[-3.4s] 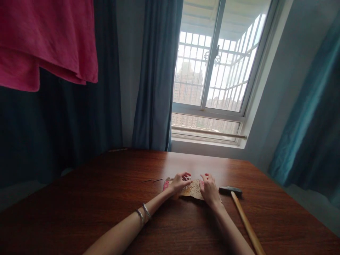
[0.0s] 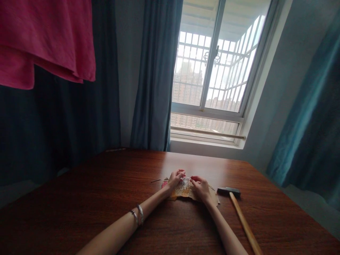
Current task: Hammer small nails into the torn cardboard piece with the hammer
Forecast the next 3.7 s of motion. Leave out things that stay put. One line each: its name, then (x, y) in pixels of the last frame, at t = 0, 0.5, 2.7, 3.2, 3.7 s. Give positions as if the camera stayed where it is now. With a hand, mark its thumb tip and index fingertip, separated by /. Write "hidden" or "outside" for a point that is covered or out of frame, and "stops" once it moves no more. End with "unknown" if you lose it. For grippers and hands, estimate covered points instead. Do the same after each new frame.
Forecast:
left hand: (184, 171)/(185, 172) (186, 175)/(185, 171) (189, 182)/(189, 182) stops

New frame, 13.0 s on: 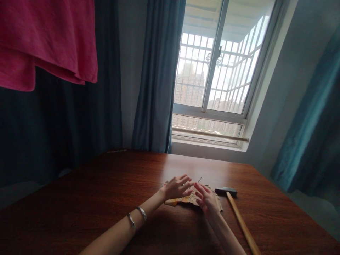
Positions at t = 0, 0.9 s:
left hand: (190, 190)/(194, 185) (185, 177)/(187, 175)

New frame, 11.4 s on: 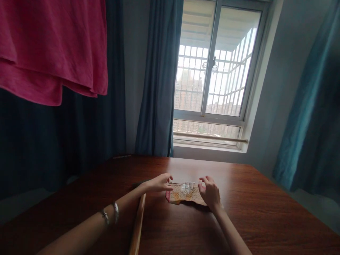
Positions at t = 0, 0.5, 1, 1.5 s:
left hand: (173, 190)/(173, 181) (183, 194)/(186, 186) (183, 194)/(186, 185) (182, 191)/(186, 181)

